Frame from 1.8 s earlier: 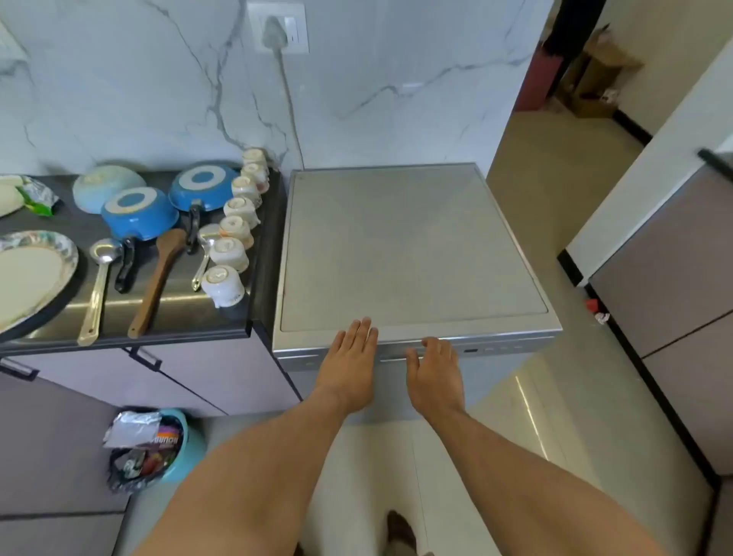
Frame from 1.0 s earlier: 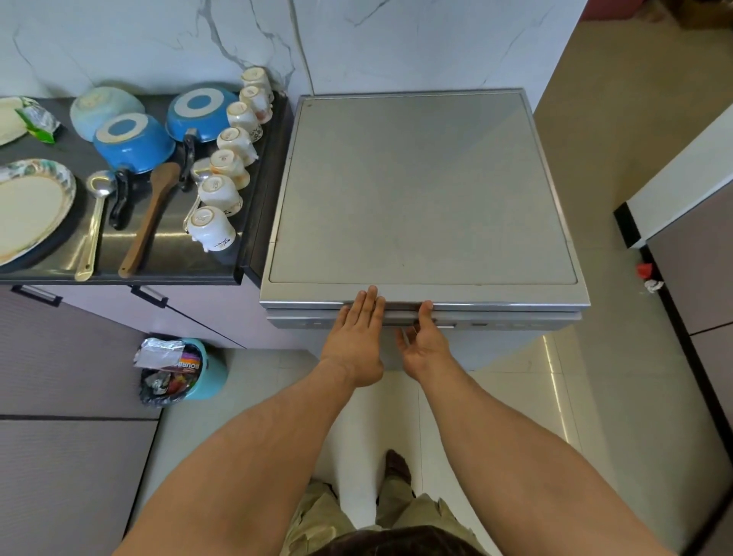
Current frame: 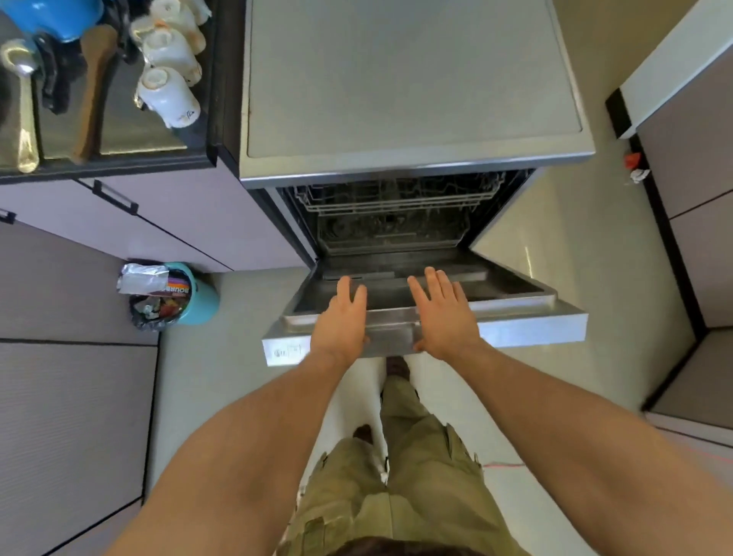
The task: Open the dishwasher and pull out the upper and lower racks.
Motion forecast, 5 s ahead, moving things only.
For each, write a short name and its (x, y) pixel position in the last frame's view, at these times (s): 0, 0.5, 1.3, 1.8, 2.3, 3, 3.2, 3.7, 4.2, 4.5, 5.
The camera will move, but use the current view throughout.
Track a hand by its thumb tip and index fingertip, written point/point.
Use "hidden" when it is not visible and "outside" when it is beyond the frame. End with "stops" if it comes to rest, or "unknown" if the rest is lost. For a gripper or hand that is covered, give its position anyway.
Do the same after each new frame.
dishwasher door: (418, 300) (411, 345) (401, 340) (400, 339) (400, 346) stops
upper dishwasher rack: (399, 195) (399, 195) (399, 195) (399, 195) (399, 195) (399, 195) (393, 189) (394, 196) (400, 220) (405, 249) (410, 300)
left hand: (363, 340)/(360, 291) (375, 429)/(366, 379) (376, 465)/(378, 423) (367, 445)/(372, 409) (374, 338)/(370, 303) (365, 235)/(362, 193) (366, 238)/(363, 194) (374, 274)/(365, 229) (380, 335)/(371, 289) (381, 388)/(374, 339) (385, 458)/(379, 401)
right hand: (413, 343)/(415, 275) (409, 437)/(404, 392) (408, 455)/(398, 420) (407, 444)/(400, 414) (403, 344)/(399, 312) (413, 228)/(413, 185) (412, 233)/(412, 186) (412, 269)/(416, 221) (417, 328)/(425, 279) (421, 380)/(432, 328) (426, 452)/(440, 392)

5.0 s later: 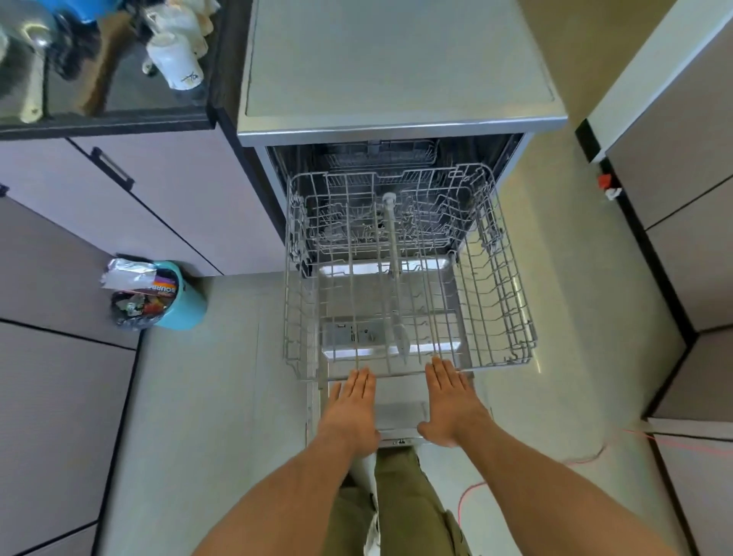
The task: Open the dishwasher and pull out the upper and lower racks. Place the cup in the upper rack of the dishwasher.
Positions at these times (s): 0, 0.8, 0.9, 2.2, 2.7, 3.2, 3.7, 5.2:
white cup with black lettering: (175, 60) (175, 60) (175, 60) (162, 45) (164, 36) (247, 188) (324, 330) (229, 247)
left hand: (375, 427)/(370, 367) (182, 476)/(146, 413) (145, 464)/(102, 407) (129, 86)/(132, 48) (160, 91)/(170, 70) (219, 137)/(228, 97) (264, 318)/(301, 294) (223, 165)/(246, 145)
right hand: (419, 419)/(432, 357) (220, 439)/(239, 371) (189, 428)/(207, 361) (142, 65)/(181, 32) (151, 51)/(195, 24) (232, 202)/(280, 189) (305, 343)/(344, 329) (212, 159)/(223, 150)

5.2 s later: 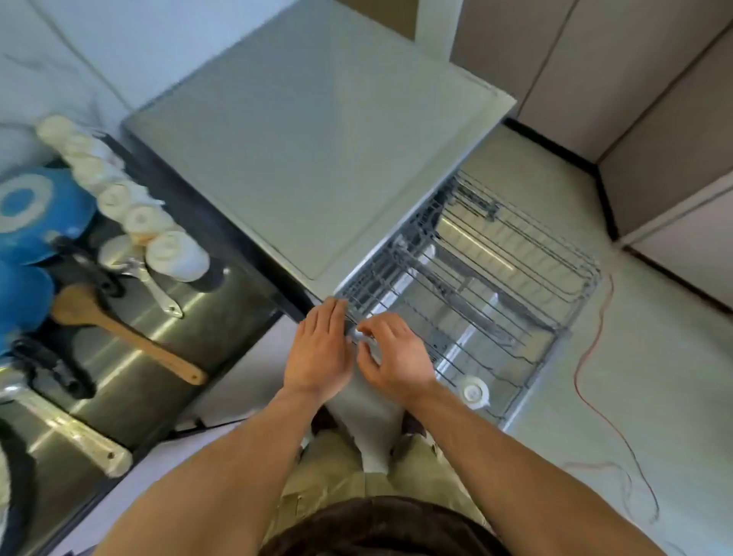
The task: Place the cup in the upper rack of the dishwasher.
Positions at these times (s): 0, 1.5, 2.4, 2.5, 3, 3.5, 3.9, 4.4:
white cup: (178, 256) (421, 309) (453, 374) (453, 374) (456, 371) hidden hidden hidden
left hand: (348, 338)/(343, 305) (380, 328)/(377, 286) (432, 386)/(436, 346) (431, 385)/(434, 345) (429, 380)/(433, 337) (372, 309)/(364, 264) (243, 296)/(217, 261) (238, 292)/(215, 266)
right hand: (361, 344)/(361, 329) (394, 331)/(444, 299) (462, 397)/(450, 355) (465, 396)/(449, 354) (470, 387)/(460, 343) (395, 294)/(390, 269) (227, 262)/(222, 231) (137, 248)/(150, 198)

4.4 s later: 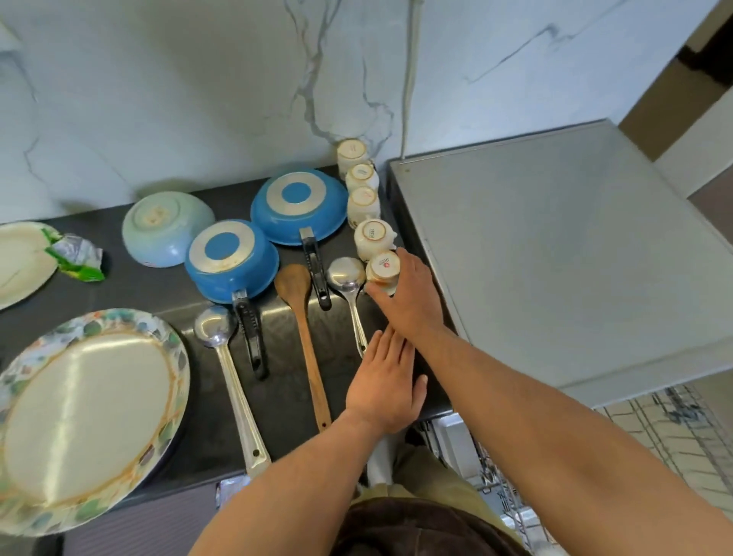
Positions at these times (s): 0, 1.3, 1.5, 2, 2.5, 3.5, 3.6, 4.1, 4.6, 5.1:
white cup with orange stains: (384, 272) (605, 550) (571, 533) (540, 531) stops
white cup: (374, 238) (374, 238) (374, 238) (374, 238) (374, 238) (374, 238) (374, 238) (385, 242) (533, 377) (564, 509)
left hand: (427, 374)/(412, 332) (525, 539)/(559, 504) (524, 540)/(558, 505) (534, 544)/(548, 502) (550, 538)/(570, 499) (450, 351)/(438, 307) (449, 351)/(438, 311) (452, 350)/(442, 311) (501, 405)/(506, 359) (516, 538)/(537, 497)
right hand: (367, 285)/(398, 247) (581, 550)/(625, 542) (560, 551)/(579, 515) outside/(543, 507) (581, 540)/(578, 499) (396, 275)/(412, 246) (373, 261)/(394, 229) (370, 255)/(398, 218) (517, 390)/(577, 367) (554, 518)/(596, 499)

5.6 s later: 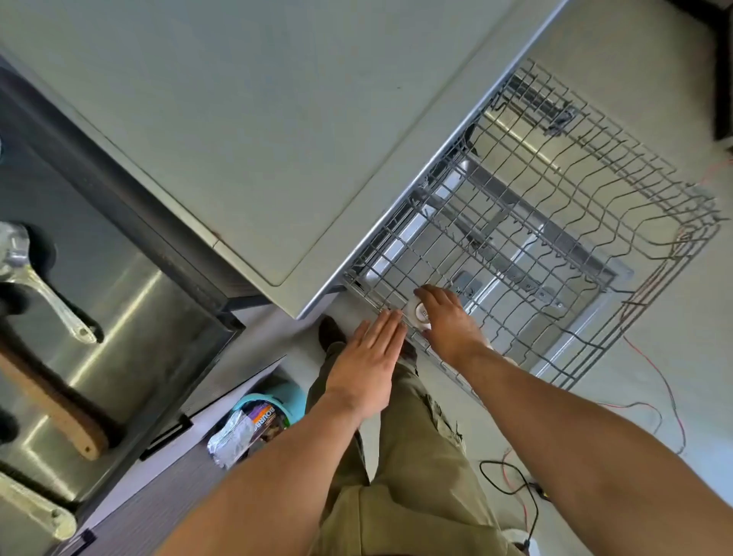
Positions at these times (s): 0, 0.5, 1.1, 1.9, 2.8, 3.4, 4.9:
small white cup: outside outside outside outside (113, 133) (483, 328) (405, 292)
left hand: (388, 367)/(399, 317) (390, 365)/(401, 317) (334, 337)/(329, 287) (82, 235)/(24, 193) (154, 241)/(116, 212) (414, 383)/(414, 330) (390, 337)/(396, 292)
right hand: (427, 335)/(418, 287) (439, 332)/(420, 286) (340, 299)/(337, 292) outside (45, 174)/(46, 74) (464, 365)/(510, 329) (408, 305)/(398, 278)

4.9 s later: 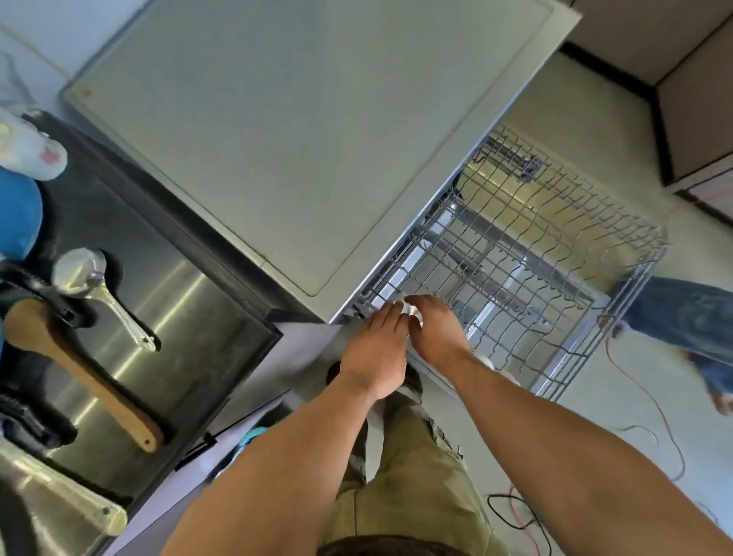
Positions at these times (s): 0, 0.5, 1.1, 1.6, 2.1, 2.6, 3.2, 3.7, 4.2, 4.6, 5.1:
white cup with red motif: (31, 151) (31, 151) (31, 151) (23, 152) (35, 156) (206, 200) (533, 362) (537, 364) (531, 365) (531, 365) (547, 367)
left hand: (402, 344)/(405, 306) (337, 300)/(333, 249) (170, 292)/(129, 255) (171, 294)/(142, 262) (174, 294)/(146, 261) (193, 285)/(166, 246) (439, 390)/(467, 354) (470, 408)/(479, 367) (481, 403)/(486, 362) (469, 413)/(475, 372) (429, 407)/(434, 357)
right hand: (416, 318)/(405, 296) (358, 254)/(347, 230) (68, 241)/(43, 203) (9, 179)/outside (25, 180)/outside (185, 235)/(179, 172) (513, 378)/(552, 349) (541, 392)/(536, 347) (544, 391)/(528, 348) (543, 393)/(529, 352) (486, 383)/(485, 354)

